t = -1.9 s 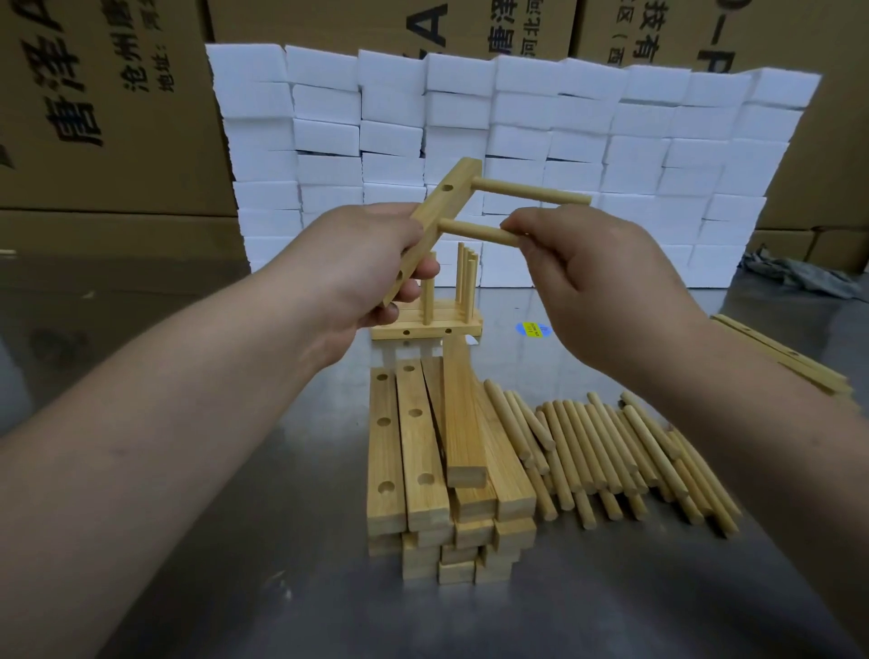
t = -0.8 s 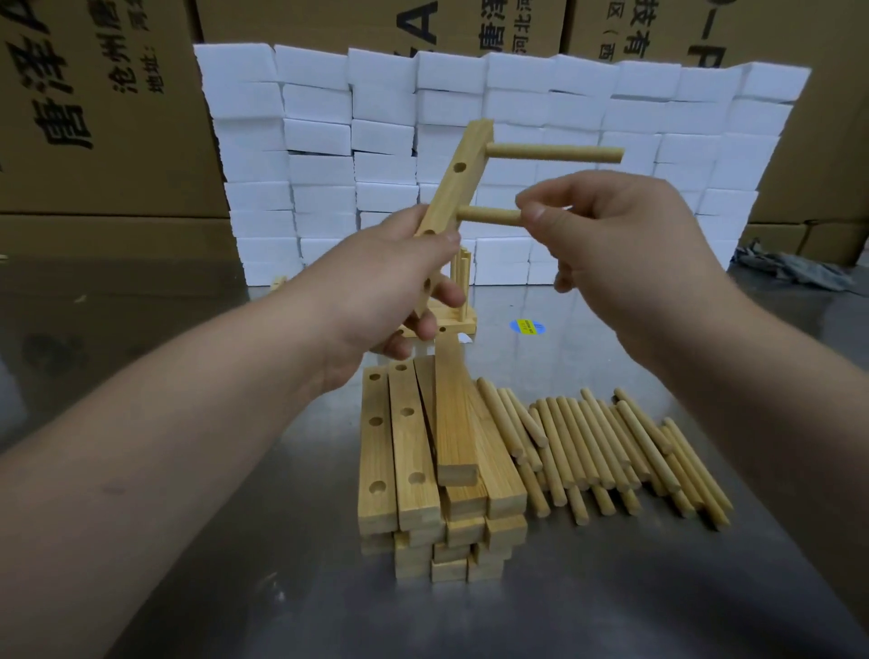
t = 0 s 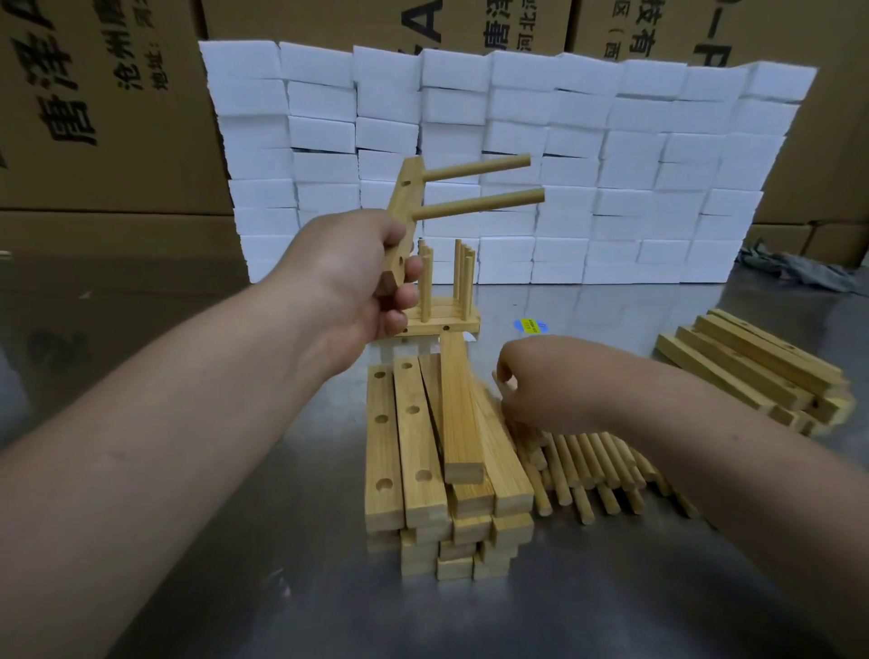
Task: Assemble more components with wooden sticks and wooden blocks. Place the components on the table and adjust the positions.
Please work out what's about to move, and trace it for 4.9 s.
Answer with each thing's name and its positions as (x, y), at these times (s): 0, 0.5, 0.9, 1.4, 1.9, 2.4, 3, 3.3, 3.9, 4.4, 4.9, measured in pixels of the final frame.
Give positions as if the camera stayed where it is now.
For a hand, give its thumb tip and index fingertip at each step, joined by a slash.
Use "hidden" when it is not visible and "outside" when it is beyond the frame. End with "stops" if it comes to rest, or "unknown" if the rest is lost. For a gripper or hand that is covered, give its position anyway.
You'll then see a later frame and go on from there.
drilled wooden block with an end peg: (403, 221) (400, 215) (404, 213) (433, 202) (443, 185) (447, 135) (449, 212) (466, 229) (477, 249) (428, 286) (432, 332)
round wooden stick: (478, 204) (477, 202) (483, 190) (518, 198) (529, 196) (542, 166) (479, 87) (488, 106) (486, 165) (424, 233) (431, 291)
round wooden stick: (515, 431) (477, 249) (463, 266) (490, 264) (484, 271) (469, 250) (382, 92) (380, 116) (403, 168) (370, 244) (382, 294)
left hand: (393, 234)/(413, 234) (400, 227)/(425, 233) (401, 216)/(424, 222) (419, 205)/(452, 217) (431, 197)/(465, 213) (445, 176)/(473, 197) (412, 195)/(479, 238) (417, 208)/(477, 255) (407, 234)/(405, 213) (378, 285)/(368, 274) (387, 330)/(377, 318)
right hand: (497, 384)/(499, 377) (494, 238)/(480, 262) (475, 256)/(436, 262) (454, 267)/(434, 252) (455, 272)/(437, 279) (465, 230)/(458, 262) (522, 215)/(555, 168) (529, 212)/(531, 184) (542, 244)/(549, 221) (526, 256)/(536, 239) (523, 263)/(521, 251)

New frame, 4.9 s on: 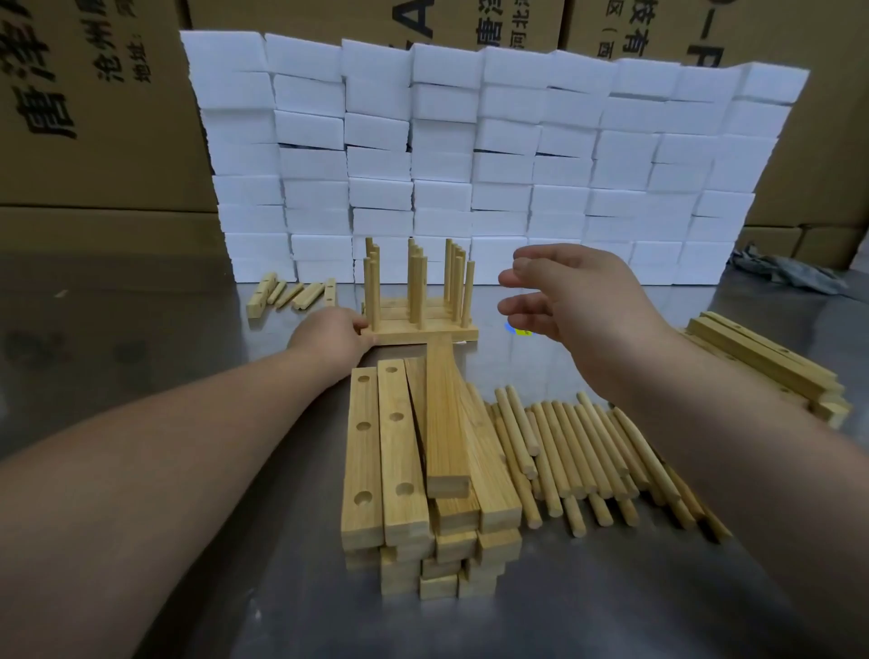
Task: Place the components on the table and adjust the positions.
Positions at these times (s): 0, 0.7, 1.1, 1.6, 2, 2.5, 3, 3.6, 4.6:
round wooden stick: (521, 420) (521, 420) (521, 420) (521, 420) (521, 420) (521, 420) (527, 426) (527, 381) (515, 315)
left hand: (375, 331)/(365, 318) (371, 327)/(355, 330) (377, 321)/(361, 322) (351, 303)/(346, 316) (341, 315)/(370, 352) (354, 342)/(380, 367) (382, 355)/(401, 378) (365, 329)/(393, 312) (493, 535)/(468, 418)
right hand: (513, 262)/(511, 250) (503, 268)/(494, 269) (500, 281)/(490, 283) (493, 316)/(487, 330) (506, 369)/(499, 384) (504, 372)/(492, 370) (509, 382)/(489, 374) (530, 316)/(534, 340) (536, 276)/(522, 288)

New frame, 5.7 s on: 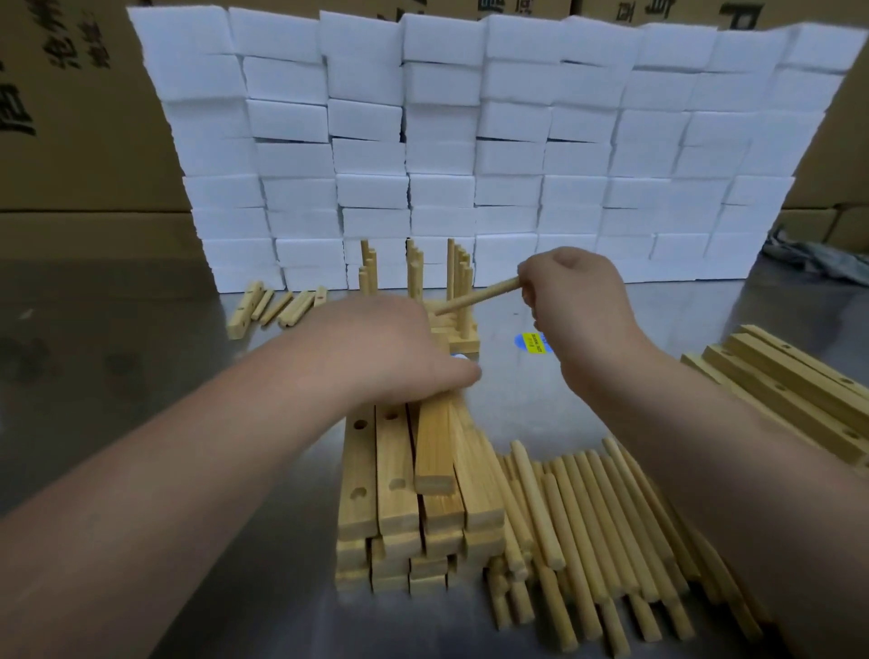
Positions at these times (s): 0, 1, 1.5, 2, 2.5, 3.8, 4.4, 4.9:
darker drilled wooden block: (434, 414) (388, 307) (388, 303) (376, 312) (378, 320) (374, 327) (376, 320) (379, 303)
round wooden stick: (479, 295) (472, 265) (476, 245) (471, 248) (486, 255) (476, 263) (463, 258) (457, 239)
round wooden stick: hidden hidden hidden hidden hidden hidden (526, 359) (455, 260)
left hand: (476, 356)/(419, 343) (408, 270)/(425, 295) (394, 263)/(428, 274) (411, 242)/(443, 222) (423, 250)/(455, 227) (405, 261)/(420, 288) (388, 269)/(413, 282) (393, 256)/(418, 263)
right hand: (525, 266)/(526, 286) (517, 247)/(497, 269) (521, 233)/(499, 255) (498, 254)/(478, 262) (487, 257)/(471, 264) (492, 435)/(498, 436) (513, 275)/(512, 304) (499, 214)/(492, 238)

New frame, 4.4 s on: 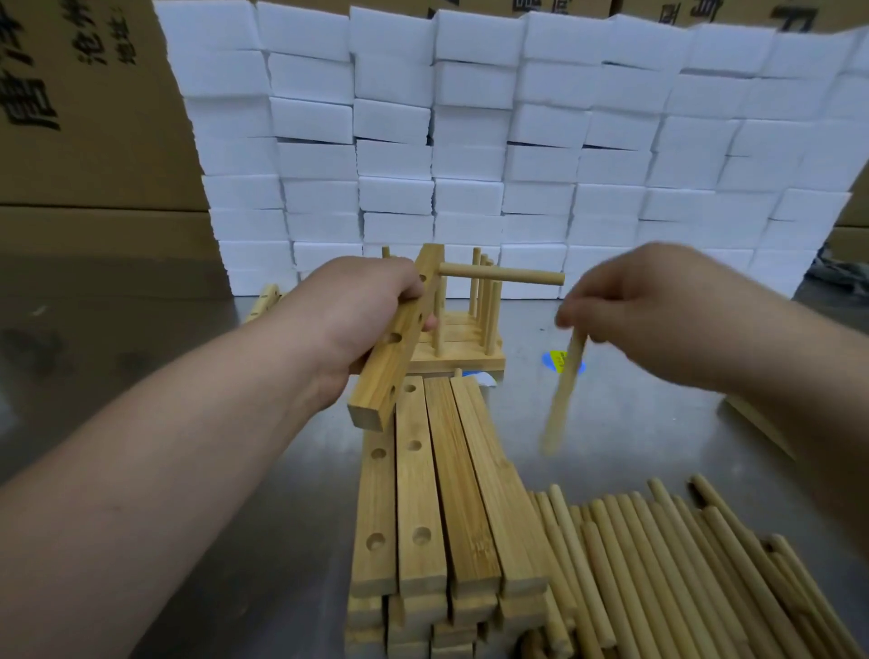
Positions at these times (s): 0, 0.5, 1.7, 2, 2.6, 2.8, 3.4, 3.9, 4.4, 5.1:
darker drilled wooden block: (399, 337) (404, 318) (419, 316) (423, 316) (383, 288) (393, 300) (387, 305) (394, 309) (384, 304) (389, 300)
round wooden stick: (502, 273) (499, 252) (523, 246) (533, 245) (469, 208) (487, 223) (468, 232) (462, 224) (452, 218) (468, 222)
round wooden stick: (565, 387) (495, 275) (493, 304) (498, 307) (470, 257) (486, 276) (471, 275) (470, 261) (458, 255) (474, 266)
round wooden stick: (581, 563) (581, 563) (581, 563) (581, 563) (581, 563) (581, 563) (578, 377) (482, 280) (464, 298) (461, 335)
left hand: (414, 281)/(440, 295) (420, 268)/(449, 275) (441, 259)/(466, 273) (447, 257)/(481, 268) (394, 233)/(421, 262) (412, 244)/(416, 268) (395, 261)/(419, 276) (404, 268)/(431, 272) (394, 272)/(424, 275) (395, 254)/(422, 269)
right hand: (553, 292)/(551, 325) (547, 226)/(541, 252) (490, 301)/(471, 322) (507, 285)/(494, 322) (554, 395)/(545, 415) (522, 473)/(542, 480) (577, 278)/(563, 299) (555, 204)/(534, 219) (542, 234)/(506, 251) (471, 338)/(451, 344)

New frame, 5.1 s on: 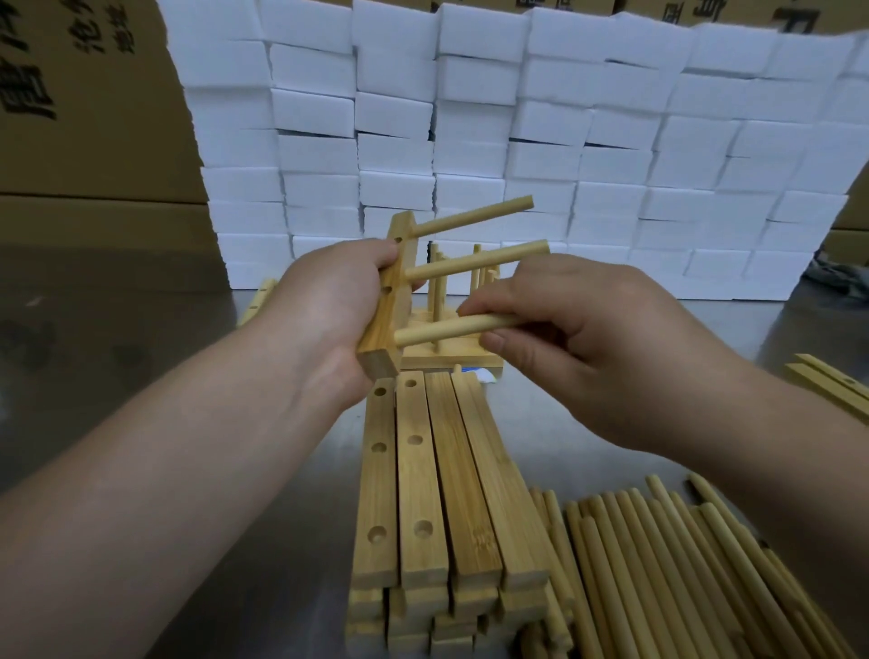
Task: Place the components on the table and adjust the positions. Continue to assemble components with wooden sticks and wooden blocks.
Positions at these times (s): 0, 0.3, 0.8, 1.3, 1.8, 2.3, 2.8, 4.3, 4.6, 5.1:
darker drilled wooden block: (391, 294) (392, 293) (395, 281) (419, 295) (461, 279) (462, 310) (431, 359) (447, 355) stops
round wooden stick: (471, 216) (475, 216) (482, 206) (505, 159) (558, 185) (539, 250) (489, 313) (509, 312) stops
round wooden stick: (477, 261) (481, 265) (482, 263) (452, 174) (479, 178) (464, 247) (435, 310) (448, 308) stops
round wooden stick: (472, 325) (476, 335) (477, 338) (367, 191) (378, 160) (394, 239) (377, 308) (391, 308) stops
left hand: (398, 248)/(425, 263) (399, 241)/(427, 256) (402, 223)/(428, 248) (446, 269)/(486, 279) (422, 255)/(465, 279) (390, 308)/(388, 285) (375, 352)/(371, 328) (391, 351)/(387, 330) (389, 352)/(386, 331) (387, 359)/(386, 339)
right hand: (475, 332)/(454, 338) (472, 341)/(454, 356) (476, 341)/(469, 385) (543, 274)/(527, 238) (538, 274)/(528, 276) (536, 317)/(517, 317) (507, 378)/(502, 380) (508, 416)/(463, 403) (497, 413)/(466, 408) (497, 408)/(474, 414)

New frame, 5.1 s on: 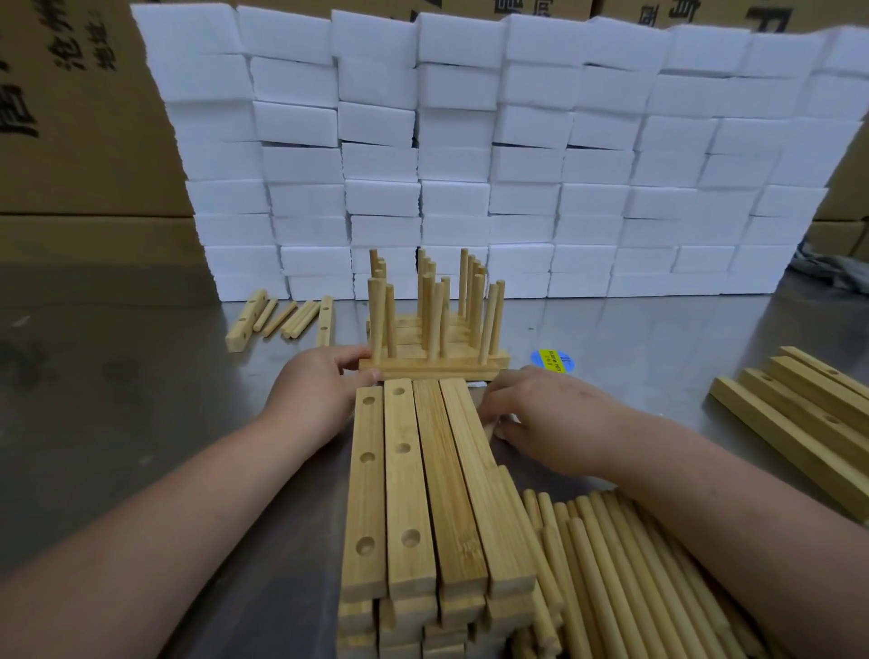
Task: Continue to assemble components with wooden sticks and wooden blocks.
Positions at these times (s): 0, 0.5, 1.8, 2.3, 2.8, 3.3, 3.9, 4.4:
darker drilled wooden block: (434, 365) (440, 367) (439, 367) (442, 366) (442, 351) stops
round wooden stick: (376, 321) (376, 327) (383, 329) (388, 323) (393, 311) (387, 307) stops
round wooden stick: (490, 431) (496, 418) (498, 400) (499, 401) (499, 401) (489, 381) (501, 293) (487, 307)
left hand: (377, 367)/(375, 347) (377, 371)/(374, 361) (396, 374)/(371, 325) (407, 368)/(381, 339) (407, 351)/(379, 343) (363, 318)/(375, 322) (480, 457)/(528, 384) (475, 456)/(501, 441)
right hand: (487, 413)/(466, 419) (495, 398)/(478, 403) (498, 394)/(498, 393) (500, 390)/(501, 394) (500, 394)/(504, 398) (505, 374)/(513, 387) (522, 305)/(518, 317) (508, 318)/(505, 330)

